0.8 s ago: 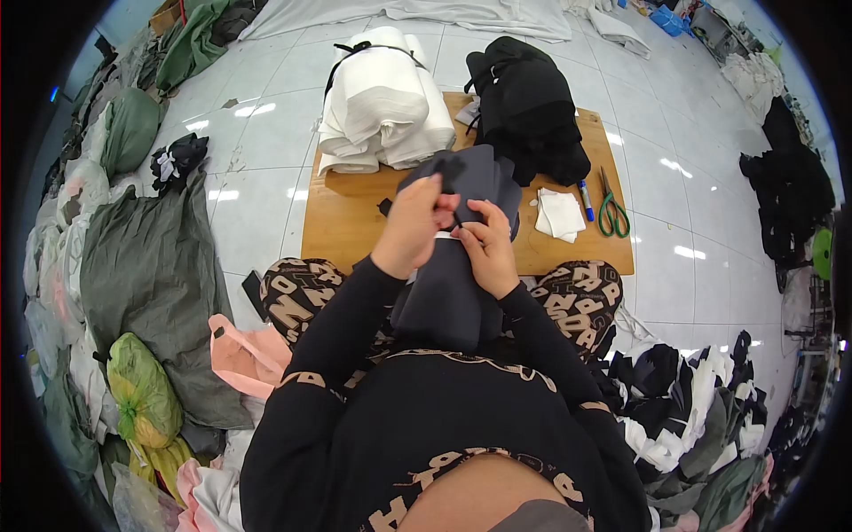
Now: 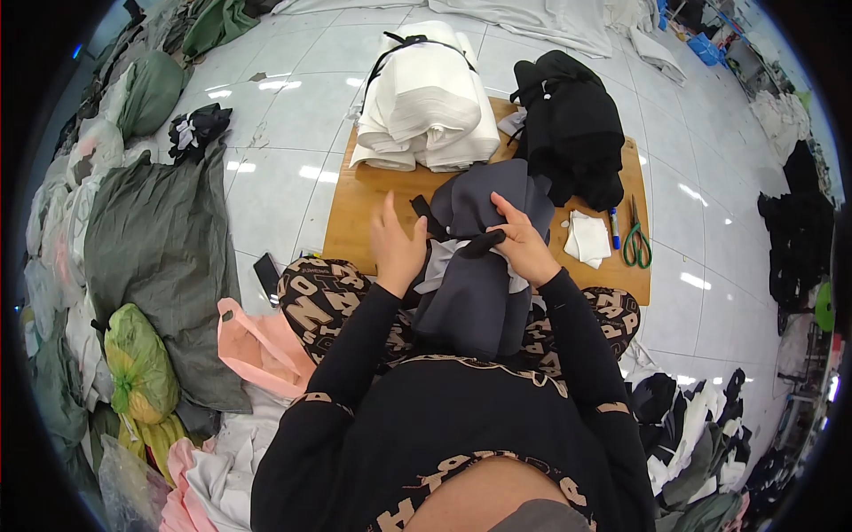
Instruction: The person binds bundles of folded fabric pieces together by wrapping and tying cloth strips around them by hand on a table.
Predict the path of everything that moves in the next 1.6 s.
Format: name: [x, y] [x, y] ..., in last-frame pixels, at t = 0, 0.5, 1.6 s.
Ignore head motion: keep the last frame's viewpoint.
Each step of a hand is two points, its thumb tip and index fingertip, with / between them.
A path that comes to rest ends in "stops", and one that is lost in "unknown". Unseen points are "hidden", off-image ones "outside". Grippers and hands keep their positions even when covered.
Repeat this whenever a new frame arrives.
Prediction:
black cloth tie strip: [479, 243] [489, 213] [489, 232]
left hand: [420, 217]/[418, 202] [479, 249]/[499, 229] [486, 230]/[483, 229]

